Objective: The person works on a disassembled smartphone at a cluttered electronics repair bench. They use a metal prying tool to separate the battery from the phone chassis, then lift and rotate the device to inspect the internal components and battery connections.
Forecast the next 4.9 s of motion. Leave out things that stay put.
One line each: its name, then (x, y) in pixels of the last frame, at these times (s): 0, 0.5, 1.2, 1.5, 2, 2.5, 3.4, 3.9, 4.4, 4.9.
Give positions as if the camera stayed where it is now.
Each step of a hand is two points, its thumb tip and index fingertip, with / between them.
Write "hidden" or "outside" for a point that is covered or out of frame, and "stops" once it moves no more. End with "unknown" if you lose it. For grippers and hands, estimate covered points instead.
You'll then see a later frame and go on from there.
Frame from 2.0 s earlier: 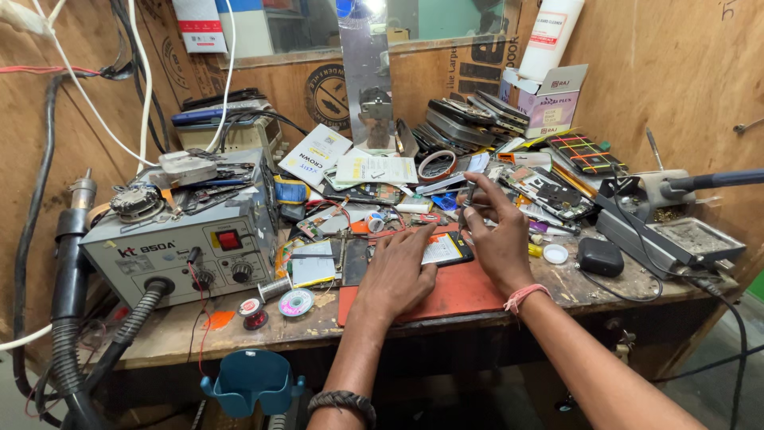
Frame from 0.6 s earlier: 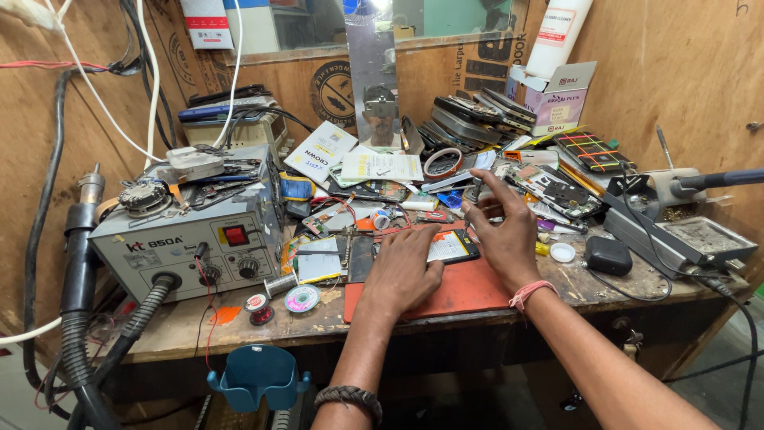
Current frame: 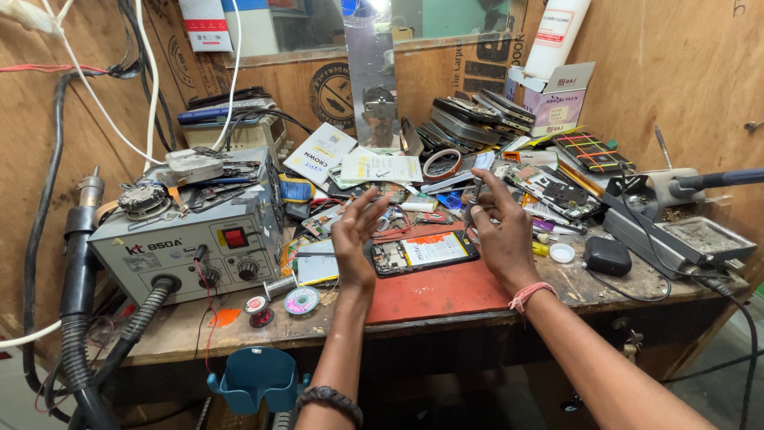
opened black smartphone with exposed battery: (426, 251) (438, 249) stops
left hand: (350, 215)/(373, 190) (439, 267)/(435, 227) (441, 267)/(438, 229) (440, 268)/(436, 228) (439, 267)/(435, 233) stops
right hand: (476, 207)/(474, 170) (468, 209)/(472, 171) (474, 208)/(474, 172) (464, 210)/(476, 174) (463, 208)/(467, 173) (464, 207)/(466, 171) (456, 212)/(468, 160) (465, 209)/(466, 168) (462, 211)/(469, 173) (469, 204)/(465, 170)

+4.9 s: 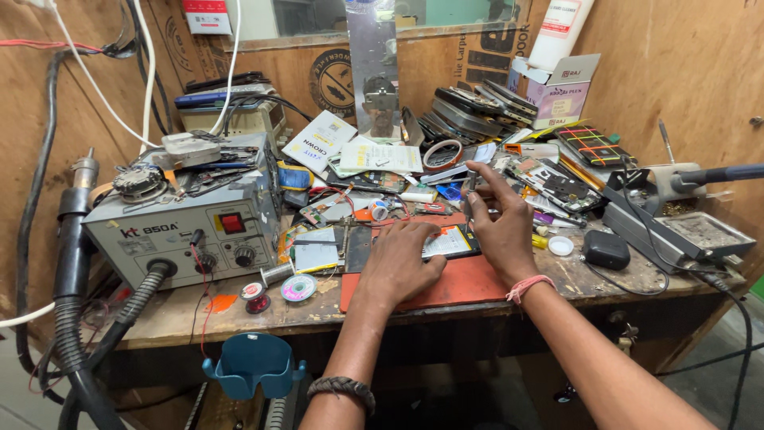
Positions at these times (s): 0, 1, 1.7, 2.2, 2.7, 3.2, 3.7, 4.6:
right hand: (470, 196)/(468, 161) (465, 200)/(466, 160) (466, 203)/(464, 163) (457, 205)/(463, 165) (470, 201)/(466, 164) (458, 203)/(465, 165) (469, 201)/(469, 162) (459, 201)/(463, 164)

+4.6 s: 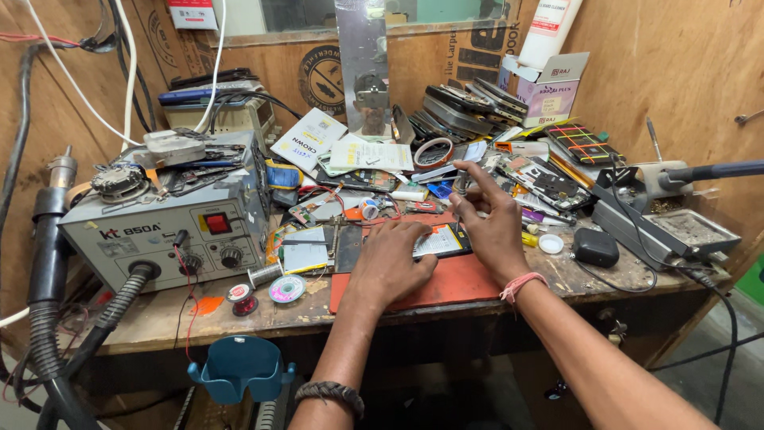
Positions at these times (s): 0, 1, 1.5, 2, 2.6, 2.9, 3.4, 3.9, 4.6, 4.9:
slim silver precision screwdriver: (460, 192) (460, 196) (465, 193) (463, 196) (467, 195) (466, 195) (463, 198) (462, 198) (465, 196) (477, 195)
right hand: (451, 199)/(455, 163) (452, 202)/(457, 166) (464, 193)/(463, 164) (453, 200)/(458, 170) (460, 197)/(464, 166) (455, 197)/(461, 166) (452, 196)/(457, 167) (451, 202)/(455, 167) (453, 201)/(465, 168) (468, 194)/(487, 165)

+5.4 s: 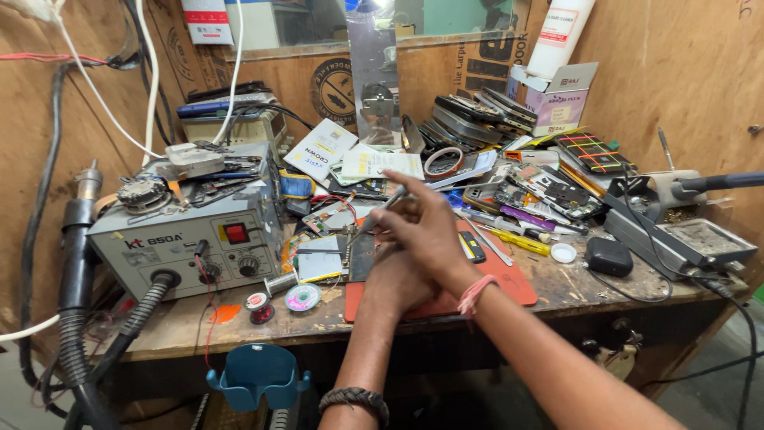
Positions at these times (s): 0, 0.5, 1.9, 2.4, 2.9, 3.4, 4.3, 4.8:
opened black smartphone with exposed battery: (470, 247) (451, 249) (444, 252) (449, 254) stops
slim silver precision screwdriver: (380, 213) (345, 245) (509, 196) (505, 211) (506, 214) (504, 220) stops
left hand: (437, 274)/(440, 252) (444, 273)/(432, 233) (452, 269)/(447, 224) (446, 271)/(454, 232) (462, 279)/(447, 234) (465, 278)/(447, 238) stops
right hand: (377, 217)/(384, 173) (342, 254)/(340, 214) (509, 193)/(530, 173) (504, 209)/(526, 188) (504, 211)/(525, 183) (504, 216)/(523, 189) stops

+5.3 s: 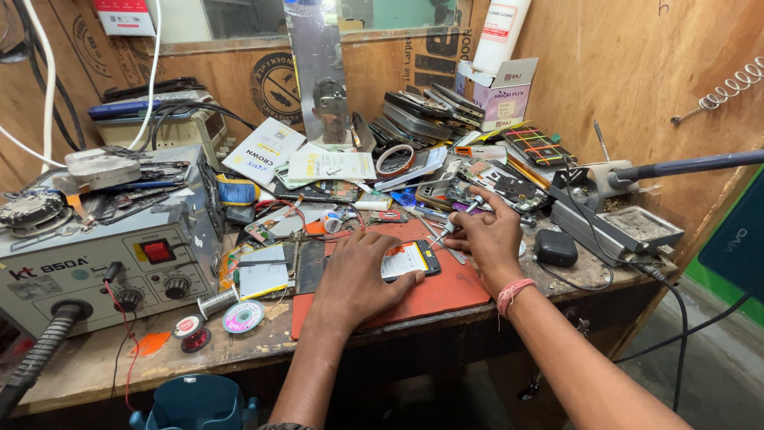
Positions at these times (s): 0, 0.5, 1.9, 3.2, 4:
right hand: (454, 218)/(466, 189) (458, 216)/(469, 189) (459, 213)/(468, 191) (448, 215)/(456, 175) (436, 220)/(440, 174)

